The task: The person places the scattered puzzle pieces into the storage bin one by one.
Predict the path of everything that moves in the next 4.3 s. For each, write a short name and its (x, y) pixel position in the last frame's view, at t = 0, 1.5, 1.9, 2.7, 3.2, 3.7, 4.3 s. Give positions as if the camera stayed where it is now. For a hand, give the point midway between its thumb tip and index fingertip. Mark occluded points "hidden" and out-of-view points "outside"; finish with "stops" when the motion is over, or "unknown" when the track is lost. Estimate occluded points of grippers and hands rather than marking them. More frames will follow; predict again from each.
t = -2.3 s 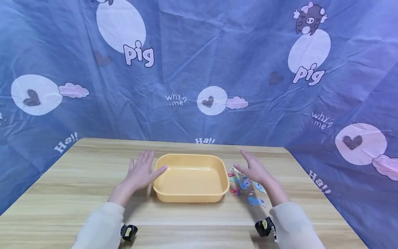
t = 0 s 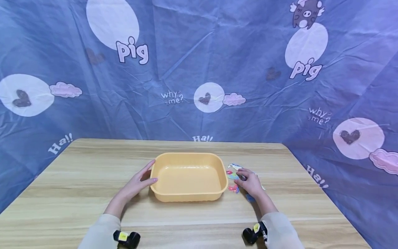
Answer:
green and red puzzle piece: (233, 175) (233, 175) (233, 174) (235, 166) (235, 160) (230, 151) (222, 147)
right hand: (240, 177) (241, 178) (241, 177) (245, 168) (244, 161) (238, 153) (230, 149)

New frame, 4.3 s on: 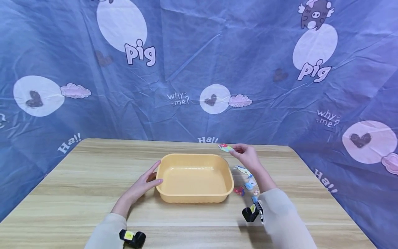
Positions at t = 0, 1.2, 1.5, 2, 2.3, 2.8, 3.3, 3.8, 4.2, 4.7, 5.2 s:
green and red puzzle piece: (227, 148) (196, 146) (192, 147) (182, 153) (179, 159) (177, 162) (175, 166) (173, 167) stops
right hand: (235, 150) (205, 148) (200, 150) (190, 156) (187, 161) (184, 165) (183, 168) (180, 168) stops

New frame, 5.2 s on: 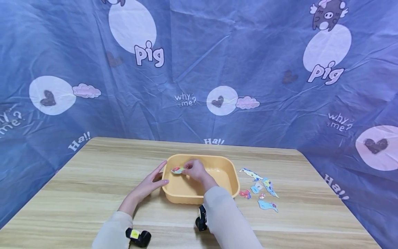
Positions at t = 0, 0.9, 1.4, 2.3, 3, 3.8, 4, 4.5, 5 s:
right hand: (186, 172) (188, 168) (192, 163) (209, 152) (232, 153) (249, 169) (251, 174) (254, 182) (255, 188)

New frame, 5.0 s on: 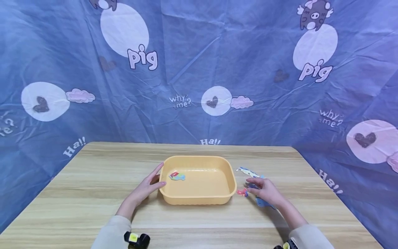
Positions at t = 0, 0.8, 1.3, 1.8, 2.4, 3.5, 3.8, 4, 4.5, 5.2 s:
pink and purple puzzle piece: (243, 192) (242, 192) (242, 192) (242, 191) (242, 191) (242, 192) (242, 191) (242, 191) (242, 188) (241, 181)
right hand: (252, 187) (249, 192) (248, 193) (248, 194) (247, 194) (247, 194) (247, 194) (248, 194) (248, 190) (248, 183)

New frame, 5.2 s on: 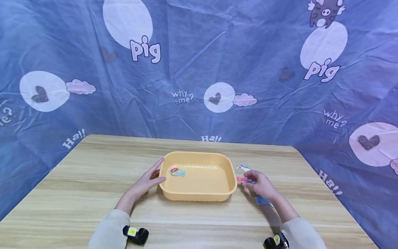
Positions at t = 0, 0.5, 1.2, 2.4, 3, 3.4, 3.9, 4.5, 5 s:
pink and purple puzzle piece: (243, 180) (244, 173) (238, 164) (216, 155) (208, 152) (202, 151) (198, 155) (195, 159) (195, 162)
right hand: (248, 181) (249, 174) (244, 165) (221, 157) (212, 154) (206, 153) (202, 157) (198, 161) (198, 164)

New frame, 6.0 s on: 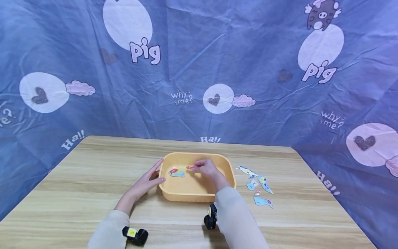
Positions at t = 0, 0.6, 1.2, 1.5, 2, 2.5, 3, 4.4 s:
right hand: (196, 168) (195, 170) (196, 171) (196, 171) (196, 169) (198, 163) (204, 155) (232, 153)

